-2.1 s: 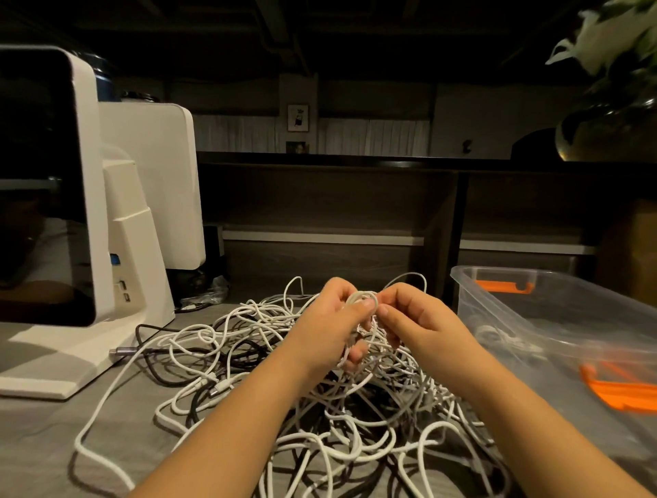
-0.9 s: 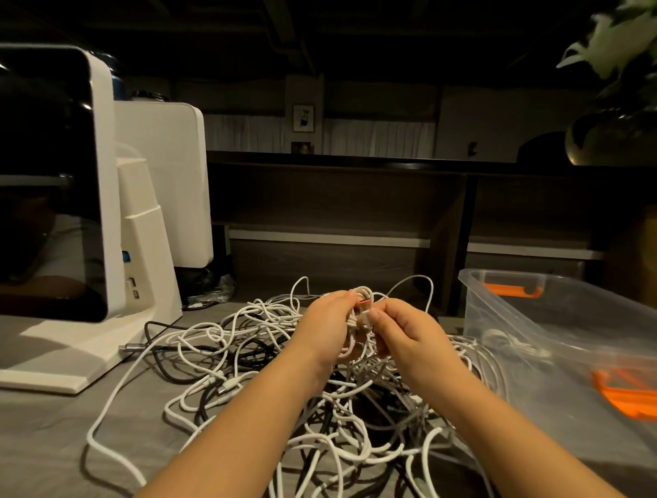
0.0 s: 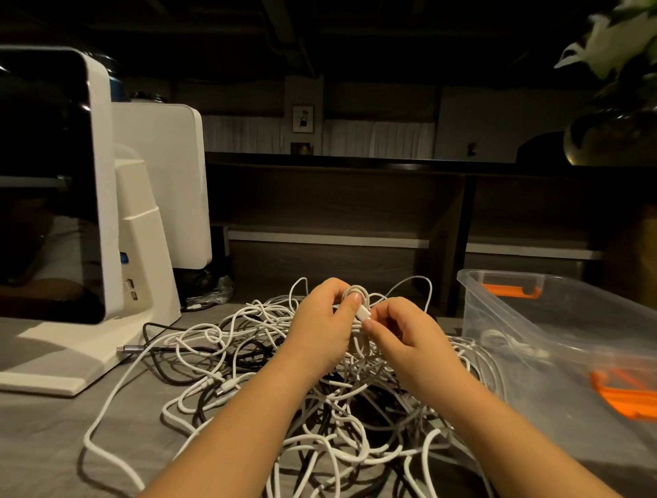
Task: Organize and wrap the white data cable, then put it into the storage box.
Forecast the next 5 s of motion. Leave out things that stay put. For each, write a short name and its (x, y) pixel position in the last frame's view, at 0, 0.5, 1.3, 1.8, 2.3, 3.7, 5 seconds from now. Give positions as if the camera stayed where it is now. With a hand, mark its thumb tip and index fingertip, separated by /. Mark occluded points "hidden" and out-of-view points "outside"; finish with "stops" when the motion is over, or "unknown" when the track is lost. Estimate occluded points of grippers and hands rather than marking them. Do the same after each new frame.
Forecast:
white data cable: (358, 313) (366, 317) (380, 325) (414, 273) (568, 255) (519, 361) (519, 361)
white data cable: hidden hidden hidden hidden hidden (373, 323) (411, 318)
left hand: (357, 291)/(364, 306) (366, 296)/(371, 305) (367, 309)/(388, 296) (411, 292)/(422, 269) (562, 270)/(561, 237) (303, 259)/(340, 283) (330, 261)/(346, 264)
right hand: (361, 317)/(366, 331) (367, 319)/(377, 336) (379, 315)/(392, 310) (414, 276)/(416, 270) (565, 263)/(572, 239) (378, 325)/(372, 329) (376, 304)/(362, 318)

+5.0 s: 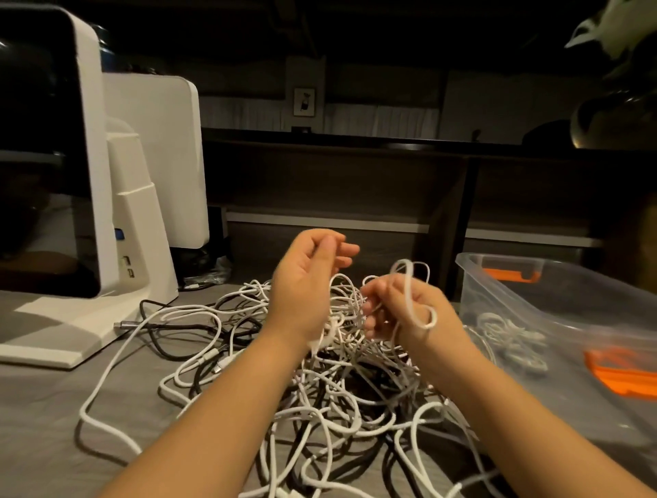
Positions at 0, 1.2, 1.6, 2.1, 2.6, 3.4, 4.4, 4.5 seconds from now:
white data cable: (409, 298) (339, 278) (323, 296) (313, 275) (296, 273) (282, 275) (334, 338) (338, 338)
left hand: (328, 238)/(345, 242) (282, 239)/(296, 260) (255, 229)/(277, 249) (305, 244)/(323, 243) (285, 227)/(316, 231) (247, 227)/(271, 219) (376, 268)/(381, 327) (381, 267)/(387, 327)
right hand: (373, 283)/(359, 296) (411, 278)/(395, 284) (402, 291)/(398, 289) (347, 301)/(347, 277) (309, 338)/(318, 280) (334, 311)/(341, 336) (354, 307)/(346, 299) (357, 306)/(347, 310)

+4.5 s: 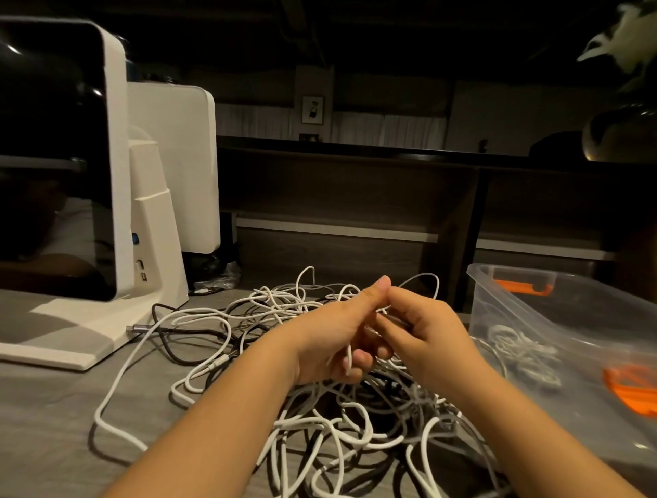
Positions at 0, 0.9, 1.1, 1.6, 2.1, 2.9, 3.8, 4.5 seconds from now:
white data cable: (350, 347) (366, 324) (365, 339) (363, 344) (377, 332) (331, 290) (297, 301) (350, 323)
left hand: (395, 277)/(400, 337) (389, 340)/(396, 343) (400, 303)/(402, 351) (415, 312)/(411, 331) (406, 302)/(401, 331) (305, 249)/(333, 251) (249, 250)/(268, 253) (375, 262)/(397, 321)
right hand: (370, 315)/(360, 319) (377, 306)/(374, 317) (380, 308)/(380, 320) (382, 315)/(375, 316) (381, 303)/(385, 309) (358, 347)/(349, 349) (370, 350)/(371, 352) (372, 308)/(361, 319)

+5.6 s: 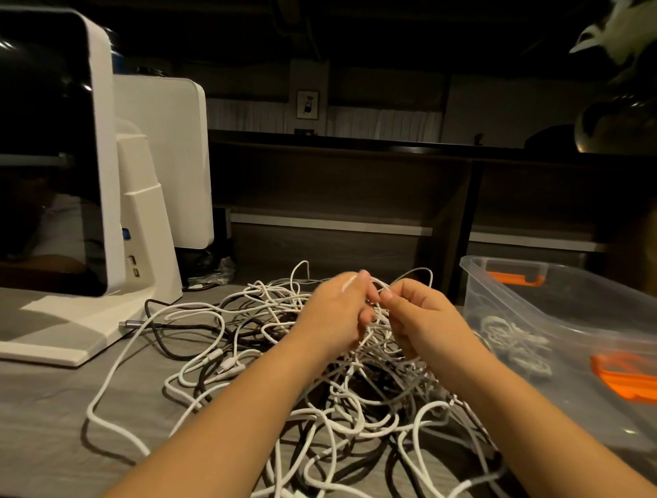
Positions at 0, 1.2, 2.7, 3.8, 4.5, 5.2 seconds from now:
white data cable: (361, 290) (277, 273) (343, 350) (356, 289) (322, 278) (255, 261)
left hand: (364, 269)/(378, 300) (254, 235)/(273, 236) (381, 269)/(394, 337) (363, 272)/(370, 295) (302, 244)/(328, 246) (248, 241)/(265, 240)
right hand: (378, 290)/(383, 311) (370, 298)/(388, 324) (362, 311)/(357, 311) (378, 291)/(377, 315) (341, 331)/(337, 348) (357, 330)/(337, 329)

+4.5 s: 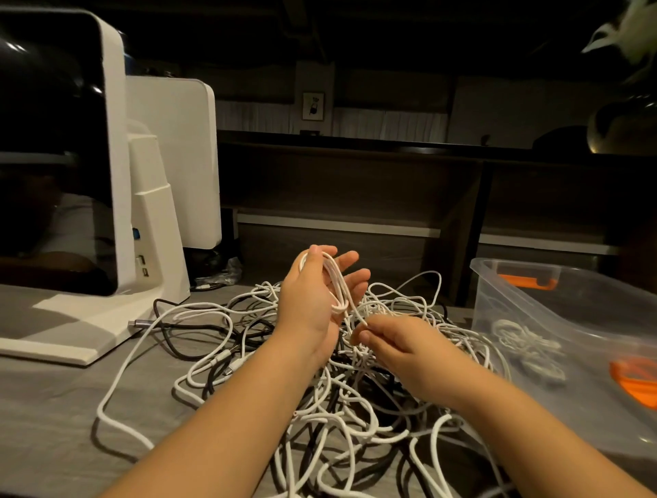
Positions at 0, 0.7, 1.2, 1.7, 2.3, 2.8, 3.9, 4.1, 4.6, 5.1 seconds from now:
white data cable: (333, 279) (265, 261) (334, 344) (358, 329) (363, 335) (369, 326) (330, 282) (323, 280) (295, 267) (349, 305)
left hand: (313, 245)/(338, 248) (258, 242)/(276, 241) (317, 241)/(341, 269) (380, 270)/(401, 325) (410, 296)/(405, 329) (409, 311)/(402, 338) (310, 244)/(332, 241) (305, 243)/(323, 242) (263, 234)/(298, 244) (348, 254)/(367, 287)
right hand: (351, 333)/(348, 351) (367, 332)/(347, 331) (351, 354)/(333, 354) (376, 303)/(373, 297) (385, 305)/(376, 314) (387, 300)/(386, 315) (349, 337)/(350, 355) (346, 340)/(359, 364) (368, 331)/(362, 336) (360, 327)/(343, 328)

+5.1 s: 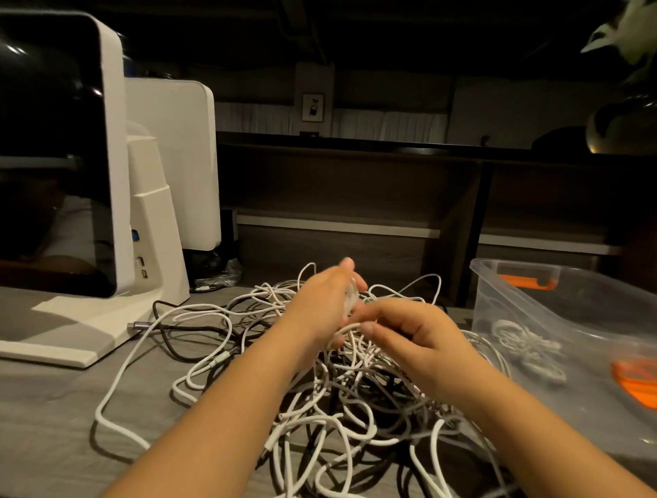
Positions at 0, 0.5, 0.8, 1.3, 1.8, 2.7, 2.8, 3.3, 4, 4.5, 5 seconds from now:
white data cable: (349, 306) (363, 348) (359, 344) (361, 341) (367, 287) (300, 270) (295, 273) (282, 268) (354, 332) (363, 341) (363, 333)
left hand: (348, 255)/(367, 288) (406, 292)/(410, 338) (411, 303)/(409, 329) (420, 342)/(415, 342) (370, 262)/(382, 280) (280, 235)/(298, 233) (276, 238)/(292, 236) (244, 233)/(283, 241) (376, 269)/(386, 317) (399, 283)/(404, 324) (417, 332)/(406, 339)
right hand: (359, 328)/(343, 328) (380, 321)/(368, 331) (376, 315)/(371, 323) (360, 310)/(374, 318) (380, 300)/(372, 317) (391, 293)/(401, 318) (387, 297)/(397, 313) (370, 325)/(359, 327) (362, 312)/(358, 309) (377, 306)/(364, 319) (373, 305)/(380, 311)

